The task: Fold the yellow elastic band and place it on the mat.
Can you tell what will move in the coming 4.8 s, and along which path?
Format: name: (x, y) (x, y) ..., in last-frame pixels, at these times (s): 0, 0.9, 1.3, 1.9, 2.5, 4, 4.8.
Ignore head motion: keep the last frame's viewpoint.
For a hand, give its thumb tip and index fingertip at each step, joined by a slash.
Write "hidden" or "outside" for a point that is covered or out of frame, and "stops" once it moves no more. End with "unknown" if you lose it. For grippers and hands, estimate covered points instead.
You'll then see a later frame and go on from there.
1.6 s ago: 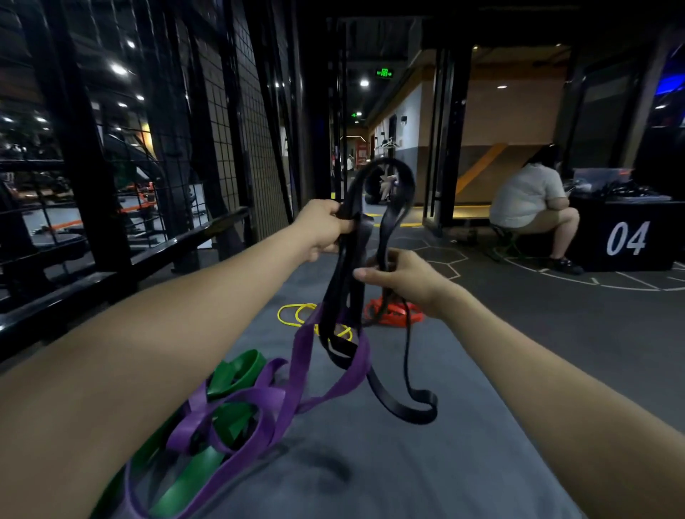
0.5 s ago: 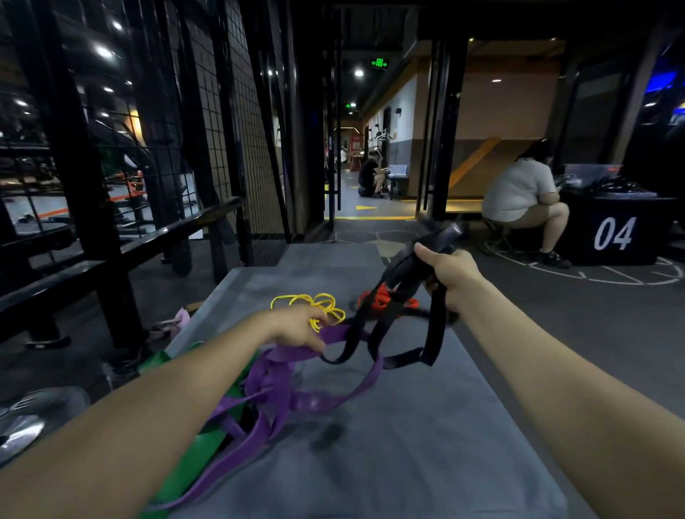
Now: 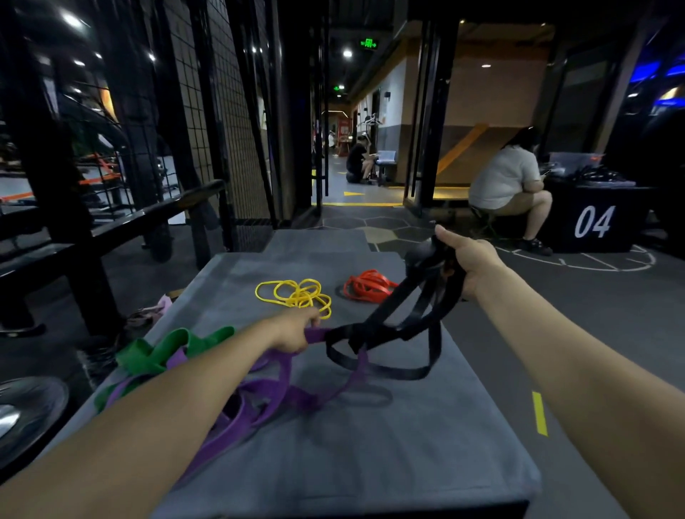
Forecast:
black elastic band: (407, 305) (418, 390) (439, 389) (438, 386) (447, 384) (366, 221) (324, 237)
purple elastic band: (268, 391) (232, 392) (235, 392) (252, 371) (252, 371) (252, 371) (267, 370)
left hand: (299, 343)/(315, 333) (277, 371)/(274, 356) (351, 399)/(339, 370) (357, 345)/(349, 347) (387, 355)/(371, 325) (334, 151)/(331, 181) (332, 202)/(329, 216)
right hand: (427, 229)/(428, 244) (461, 389)/(474, 390) (488, 381)/(494, 391) (558, 383)/(549, 389) (553, 322)/(529, 334) (375, 196)/(377, 202) (307, 304)/(305, 298)

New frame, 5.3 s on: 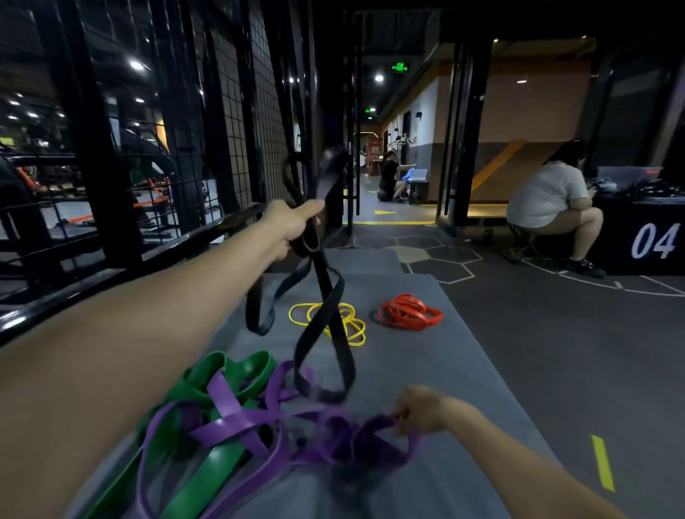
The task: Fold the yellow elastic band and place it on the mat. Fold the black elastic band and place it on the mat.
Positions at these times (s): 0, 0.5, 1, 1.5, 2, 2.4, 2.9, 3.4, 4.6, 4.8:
black elastic band: (316, 273) (407, 270) (428, 335) (441, 354) (433, 355) (448, 357) stops
purple elastic band: (284, 433) (303, 453) (303, 453) (303, 453) (303, 453) (303, 453) (268, 430) (285, 412) (335, 397) (361, 401)
green elastic band: (203, 417) (203, 417) (203, 417) (203, 417) (203, 417) (203, 417) (203, 417) (203, 417) (165, 445) (170, 444)
left hand: (325, 199)/(318, 216) (435, 236)/(423, 242) (409, 332)/(394, 322) (413, 363)/(417, 331) (415, 369)/(408, 334) (341, 406)/(341, 377) (228, 460)/(225, 428) (250, 420)/(248, 404) (250, 418)/(230, 411) (238, 399)/(231, 395)
right hand: (391, 430)/(404, 436) (420, 302)/(431, 277) (442, 354)/(451, 346) (444, 358)/(447, 350) (439, 358)/(441, 350) (377, 394)/(385, 386) (268, 487)/(295, 418) (281, 412)/(285, 406) (236, 480)/(261, 400) (273, 415)/(285, 384)

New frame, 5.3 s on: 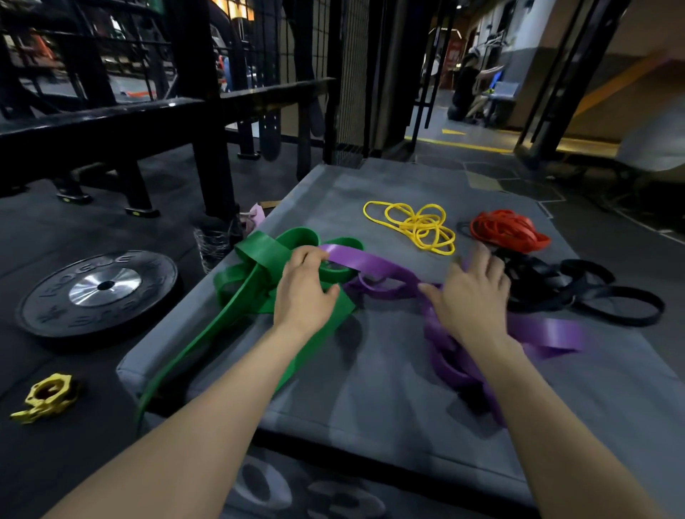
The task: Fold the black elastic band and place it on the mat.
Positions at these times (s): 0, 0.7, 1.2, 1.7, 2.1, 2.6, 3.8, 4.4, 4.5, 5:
purple elastic band: (455, 321) (471, 322) (460, 312) (465, 317) (470, 332) (474, 319) (467, 322) (457, 330) stops
green elastic band: (280, 294) (283, 315) (300, 307) (305, 310) (286, 316) (299, 310) (307, 309) (308, 323) (313, 327) (310, 332)
left hand: (334, 282)/(326, 253) (336, 278)/(320, 276) (346, 217)/(351, 225) (306, 218)/(321, 233) (363, 270)/(374, 235) (378, 208)/(357, 206) (351, 195)/(333, 189) (299, 233)/(275, 215) (286, 248)/(256, 214) (265, 286)/(274, 265)
right hand: (424, 290)/(460, 270) (367, 289)/(383, 276) (413, 239)/(421, 250) (449, 271)/(463, 267) (409, 283)/(419, 269) (425, 272)/(420, 242) (436, 273)/(448, 259) (356, 285)/(341, 282) (352, 285)/(338, 280) (321, 330)/(302, 285)

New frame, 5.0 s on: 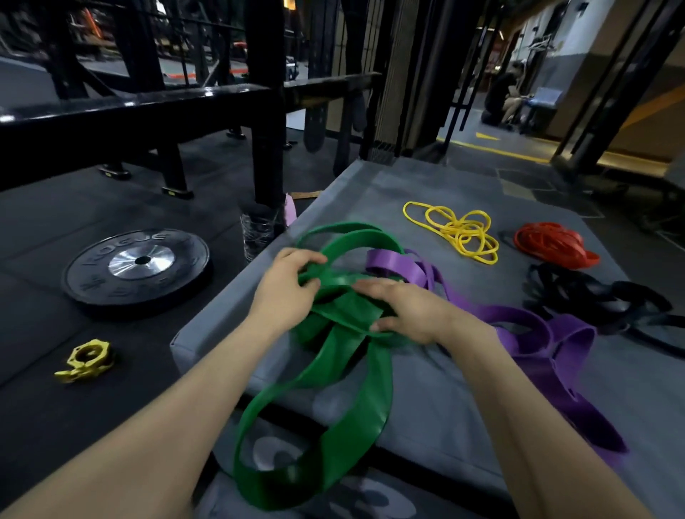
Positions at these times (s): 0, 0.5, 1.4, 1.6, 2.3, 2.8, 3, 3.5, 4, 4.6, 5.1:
green elastic band: (337, 326) (341, 323) (395, 291) (410, 288) (372, 292) (390, 305) (403, 308) (405, 310) (443, 287) (429, 290) (413, 320)
left hand: (316, 277)/(326, 258) (314, 281)/(337, 258) (389, 250)/(372, 205) (426, 307)/(407, 217) (391, 240)/(376, 225) (410, 284)/(398, 244) (416, 288)/(402, 271) (409, 259)/(414, 252) (318, 264)/(313, 249) (390, 308)/(381, 262) (326, 286)/(347, 260)
right hand: (369, 327)/(351, 280) (348, 312)/(344, 281) (454, 227)/(462, 230) (477, 230)/(475, 232) (408, 248)/(449, 190) (429, 237)/(442, 218) (468, 213)/(487, 201) (438, 264)/(423, 244) (558, 251)/(556, 238) (511, 272)/(506, 243) (465, 322)/(432, 289)

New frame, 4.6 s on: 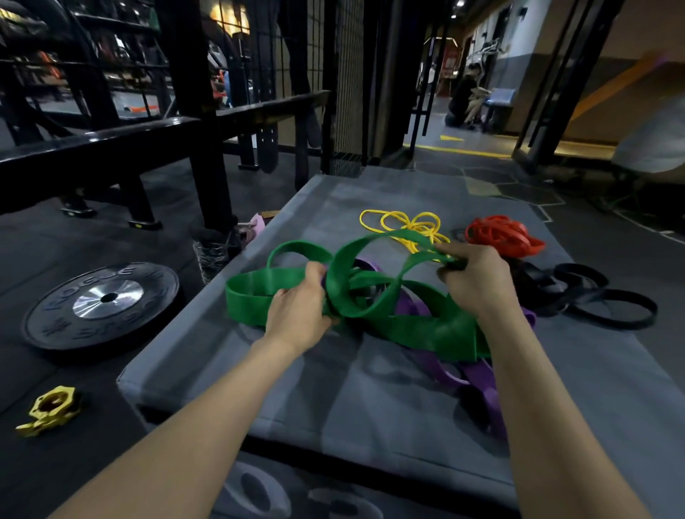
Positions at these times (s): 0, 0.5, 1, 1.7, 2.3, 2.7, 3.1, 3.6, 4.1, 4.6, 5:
purple elastic band: (466, 364) (466, 364) (496, 356) (476, 341) (393, 309) (389, 303) (374, 305) (385, 310) (434, 336) stops
green elastic band: (369, 294) (357, 325) (366, 328) (365, 328) (392, 330) (404, 319) (400, 323) (394, 319) (383, 301) (382, 302) (381, 296)
left hand: (336, 317)/(323, 273) (271, 303)/(292, 275) (344, 282)/(321, 269) (317, 246)/(310, 240) (329, 232)/(332, 252) (302, 242)/(297, 265) (302, 259)/(298, 251) (349, 290)/(344, 271) (374, 254)/(383, 238) (373, 261)/(382, 246) (382, 290)/(380, 259)
right hand: (440, 269)/(434, 242) (402, 322)/(372, 294) (353, 272)/(356, 259) (333, 283)/(342, 270) (396, 285)/(390, 261) (427, 266)/(420, 241) (449, 271)/(435, 238) (442, 261)/(435, 221) (355, 281)/(359, 263) (350, 286)/(354, 261) (359, 277)/(373, 247)

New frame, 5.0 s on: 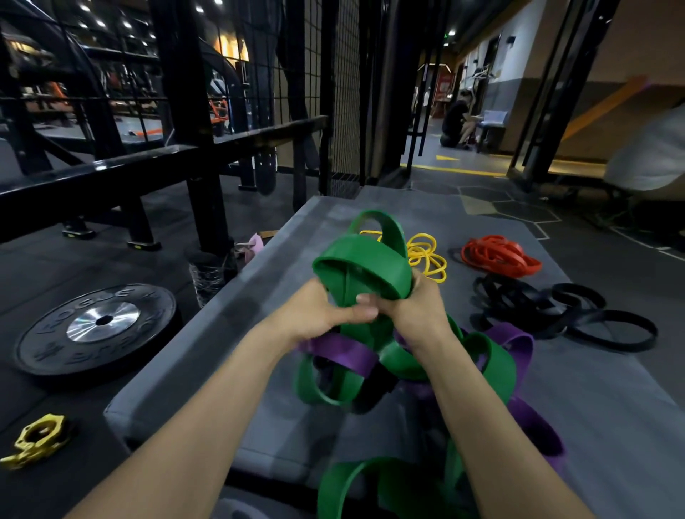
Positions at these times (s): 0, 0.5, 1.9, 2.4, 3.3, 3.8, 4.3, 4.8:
purple elastic band: (417, 369) (378, 346) (393, 366) (310, 284) (313, 302) (321, 292) (292, 318) (292, 318)
green elastic band: (375, 321) (444, 277) (523, 297) (446, 259) (412, 279) (417, 287) (402, 299) (426, 325)
left hand: (375, 315)/(373, 283) (334, 340)/(349, 288) (409, 324)/(398, 319) (313, 204)/(306, 205) (342, 382)/(333, 317) (316, 336)/(334, 290) (317, 320)/(335, 264) (321, 289)/(256, 248)
right hand: (353, 302)/(366, 272) (435, 243)/(459, 237) (540, 247)/(565, 251) (445, 234)/(466, 233) (406, 255)/(427, 257) (409, 262)/(431, 265) (397, 275)/(420, 263) (438, 261)/(446, 256)

